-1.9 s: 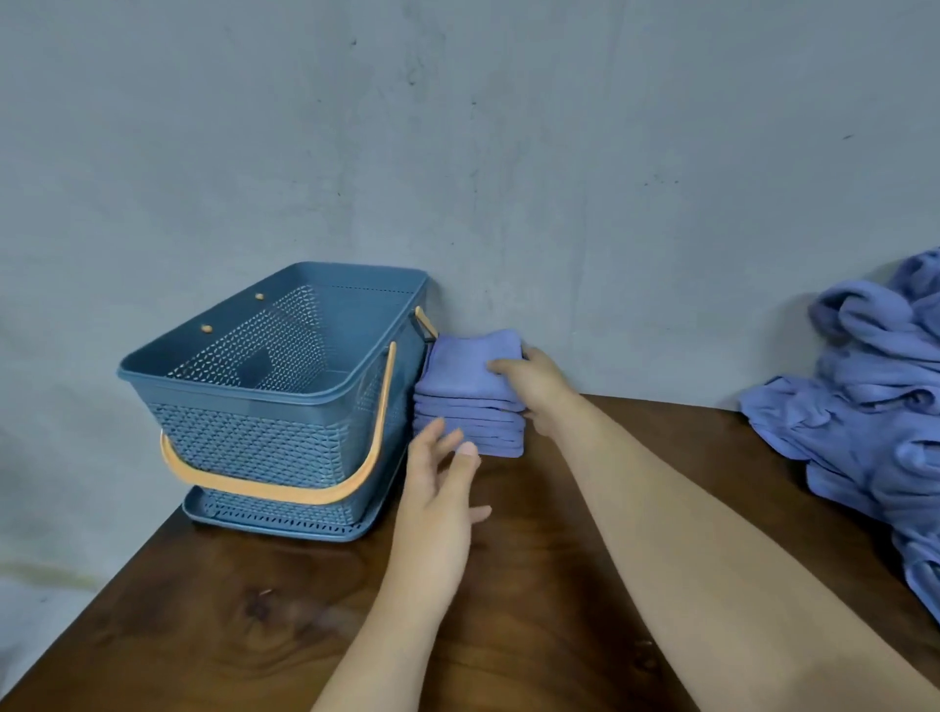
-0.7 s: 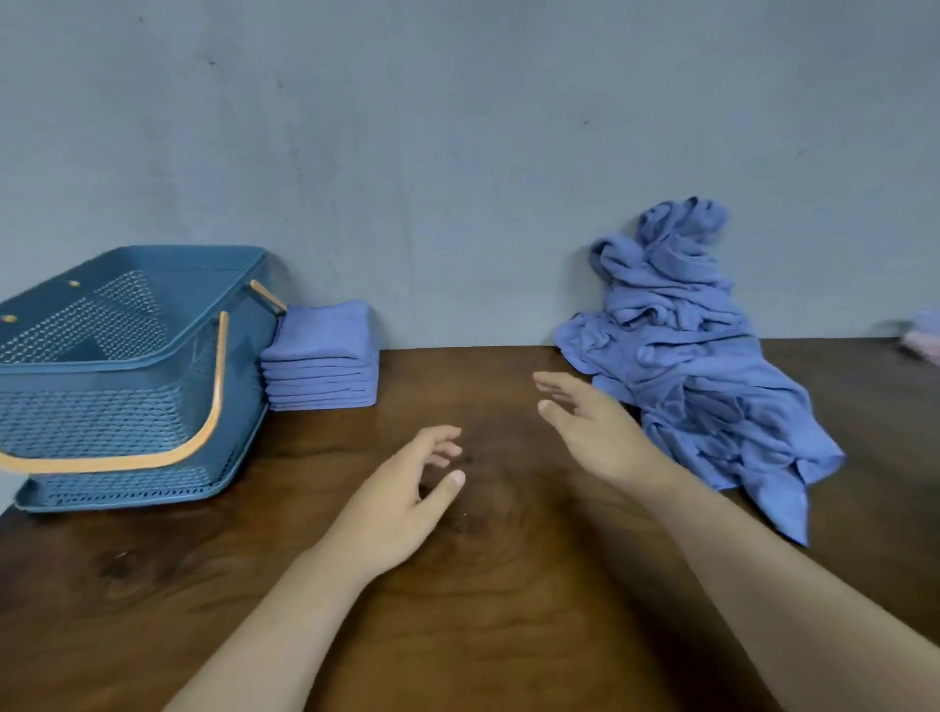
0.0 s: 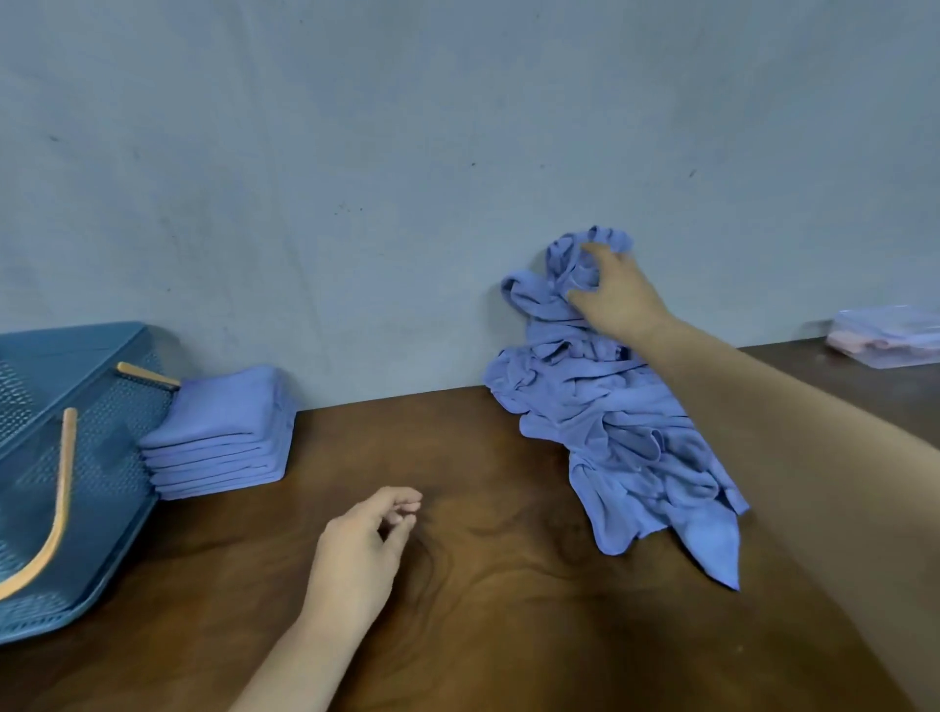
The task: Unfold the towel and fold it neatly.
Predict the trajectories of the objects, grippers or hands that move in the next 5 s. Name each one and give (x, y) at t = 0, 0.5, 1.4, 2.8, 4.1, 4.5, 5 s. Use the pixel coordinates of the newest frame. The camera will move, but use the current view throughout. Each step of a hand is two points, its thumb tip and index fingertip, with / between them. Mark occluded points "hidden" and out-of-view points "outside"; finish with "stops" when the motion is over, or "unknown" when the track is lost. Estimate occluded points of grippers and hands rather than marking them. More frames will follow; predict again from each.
blue towel with Yoga Fitness lettering: (585, 257) (583, 253) (437, 486) (430, 488) (431, 519) (427, 537) (438, 593)
left hand: (409, 525)/(424, 506) (381, 499)/(383, 479) (372, 511)/(363, 483) (325, 486)/(321, 477) (320, 512)/(335, 504) (343, 527)/(350, 506) (374, 534)/(366, 530)
right hand: (573, 292)/(583, 252) (606, 250)/(594, 240) (472, 437)/(458, 411) (458, 482)/(429, 465) (510, 502)/(488, 506) (501, 521)/(475, 502) (454, 547)/(453, 525)

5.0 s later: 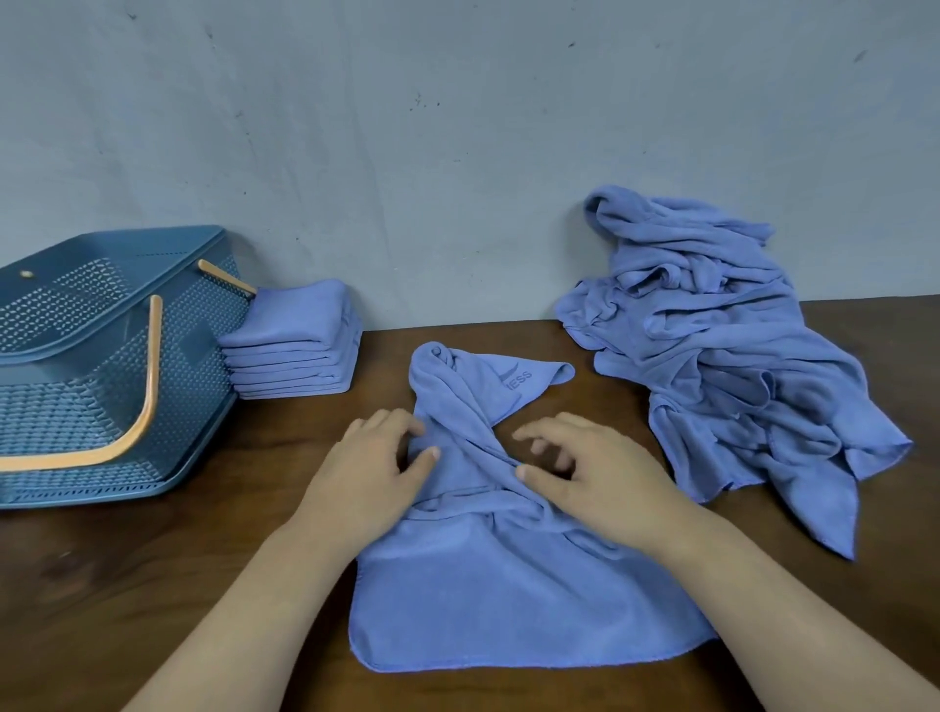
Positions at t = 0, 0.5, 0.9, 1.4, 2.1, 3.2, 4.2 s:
blue towel with Yoga Fitness lettering: (492, 521) (503, 581) (505, 584) (470, 542) (476, 541) (496, 513) (491, 492)
left hand: (437, 449)/(429, 444) (406, 434)/(416, 425) (444, 453)/(450, 437) (412, 416)/(410, 370) (427, 442)/(434, 415) (382, 420)/(382, 411) (401, 430)/(393, 402)
right hand: (520, 471)/(520, 449) (534, 460)/(530, 458) (515, 438)/(512, 436) (506, 366)/(504, 334) (468, 455)/(494, 446) (626, 420)/(622, 415) (520, 316)/(528, 313)

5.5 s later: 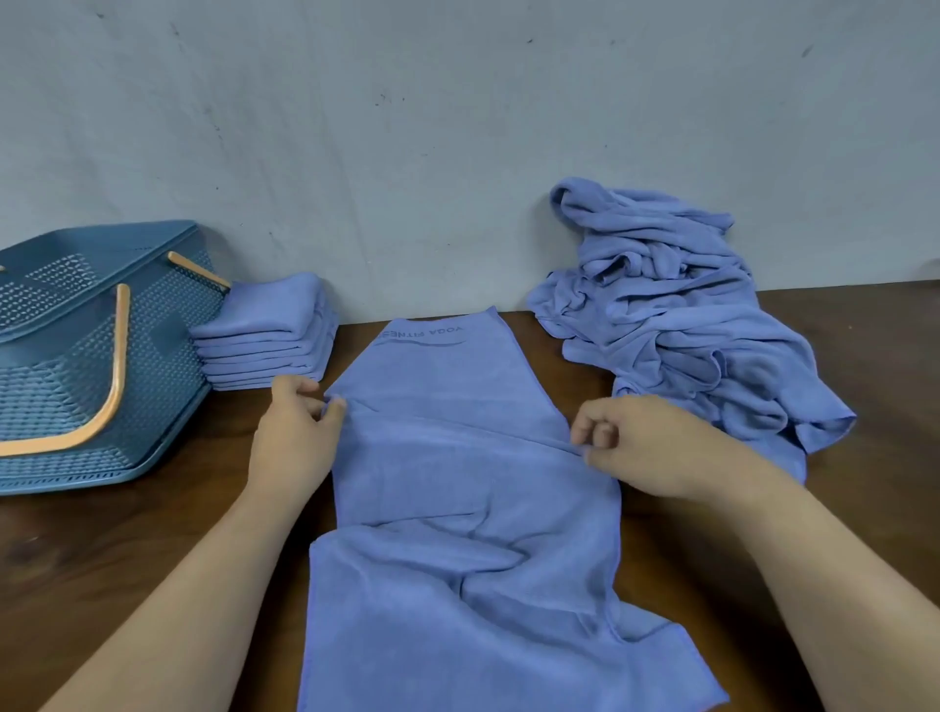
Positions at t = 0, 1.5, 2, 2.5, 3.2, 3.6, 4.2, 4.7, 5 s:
blue towel with Yoga Fitness lettering: (473, 499) (469, 485) (465, 484) (461, 481) (462, 482) (460, 475) (468, 479) (474, 478) (469, 486)
left hand: (339, 397)/(317, 391) (358, 361)/(364, 366) (413, 351)/(409, 368) (377, 304)/(382, 285) (412, 313)/(401, 347) (395, 296)/(394, 302) (363, 347)/(344, 345) (393, 428)/(388, 410) (364, 421)/(358, 407)
right hand: (594, 456)/(583, 452) (498, 409)/(491, 372) (498, 407)/(492, 373) (498, 407)/(492, 374) (501, 407)/(493, 374) (500, 407)/(492, 374) (497, 407)/(493, 370) (492, 383)/(491, 349) (498, 373)/(496, 349)

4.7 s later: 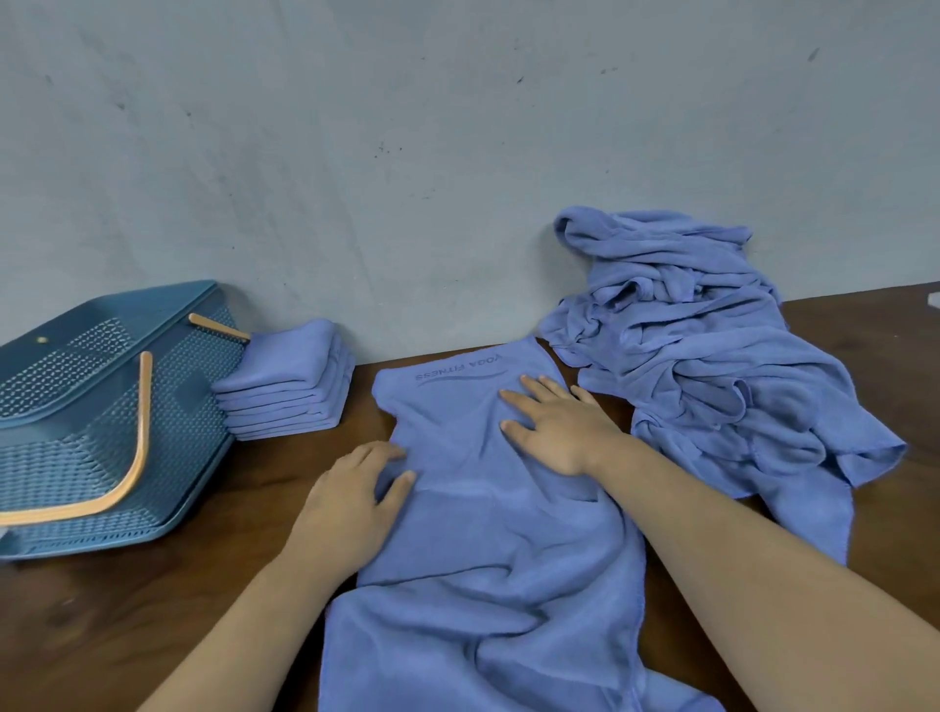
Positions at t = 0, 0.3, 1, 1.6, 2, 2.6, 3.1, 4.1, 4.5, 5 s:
blue towel with Yoga Fitness lettering: (492, 521) (487, 529) (478, 605) (473, 628) (471, 683) (457, 593) (473, 478) (493, 603) (499, 566) (495, 566)
left hand: (406, 474)/(401, 454) (377, 469)/(372, 452) outside outside outside (246, 589)/(288, 583) (378, 399)/(369, 393) (469, 527)/(474, 474) (395, 455)/(387, 420) (371, 438)/(374, 422)
right hand: (505, 420)/(503, 383) (511, 410)/(508, 384) (662, 665)/(639, 662) outside outside/(665, 700) (608, 557)/(591, 538) (537, 402)/(542, 365) (496, 528)/(472, 478) (534, 437)/(533, 399) (556, 419)/(545, 397)

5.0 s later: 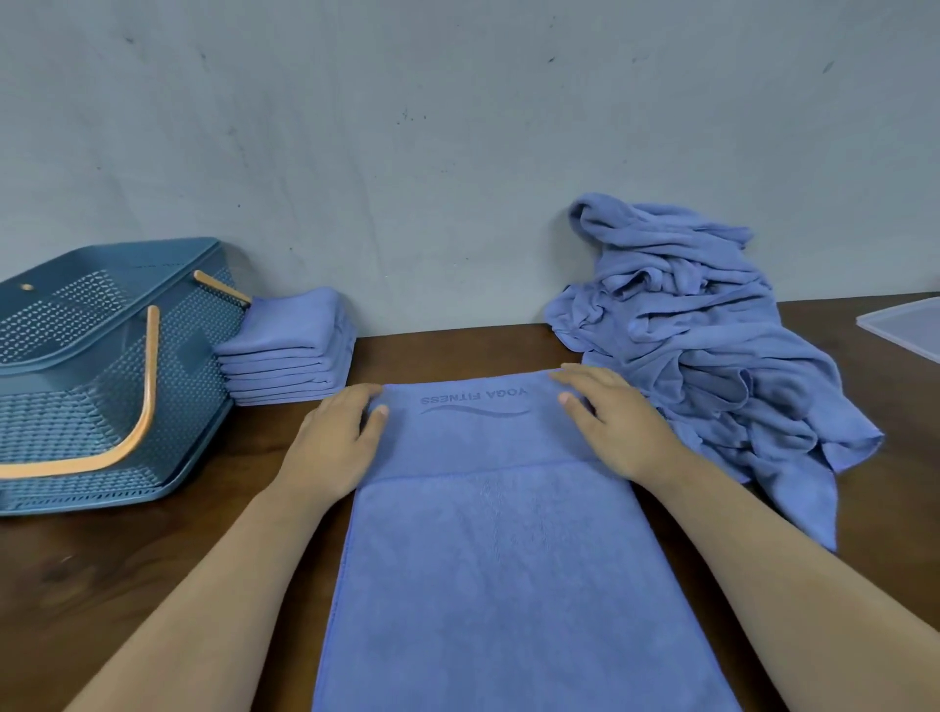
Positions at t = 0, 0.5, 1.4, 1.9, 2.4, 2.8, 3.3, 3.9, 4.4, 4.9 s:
blue towel with Yoga Fitness lettering: (499, 536) (507, 557) (507, 557) (506, 554) (493, 515) (508, 563) stops
left hand: (381, 409)/(382, 394) (378, 488)/(388, 477) (376, 503)/(381, 481) (359, 447)/(361, 435) (388, 423)/(396, 414) (379, 470)/(388, 455) (372, 458)/(384, 449) (374, 450)/(381, 432) (372, 446)/(379, 421) (369, 449)/(363, 414)
right hand: (566, 399)/(554, 378) (613, 467)/(598, 453) (614, 475)/(614, 471) (626, 403)/(608, 407) (571, 412)/(556, 386) (576, 451)/(569, 423) (592, 418)/(585, 403) (588, 414)/(572, 408) (593, 412)/(579, 402) (527, 450)/(511, 418)

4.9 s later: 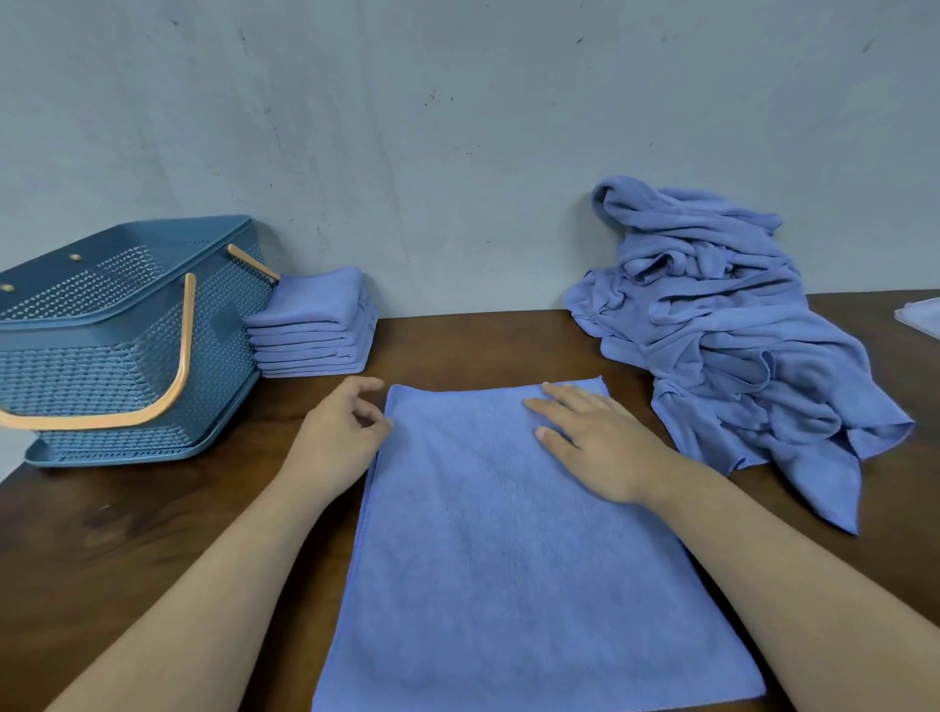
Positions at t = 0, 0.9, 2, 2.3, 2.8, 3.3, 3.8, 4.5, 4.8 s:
blue towel with Yoga Fitness lettering: (517, 531) (514, 535) (506, 520) (501, 487) (494, 485) (502, 500) stops
left hand: (388, 421)/(383, 386) (373, 466)/(355, 427) (469, 429)/(453, 384) (469, 409)/(449, 368) (459, 506)/(456, 441) (488, 596)/(495, 508) (488, 668)/(534, 604) (550, 687)/(532, 659) (558, 640)/(539, 644)
right hand: (543, 426)/(528, 396) (543, 423)/(526, 394) (532, 438)/(534, 387) (525, 409)/(533, 363) (504, 507)/(503, 431) (553, 581)/(550, 482) (576, 613)/(523, 568) (656, 654)/(602, 664) (619, 673)/(593, 651)

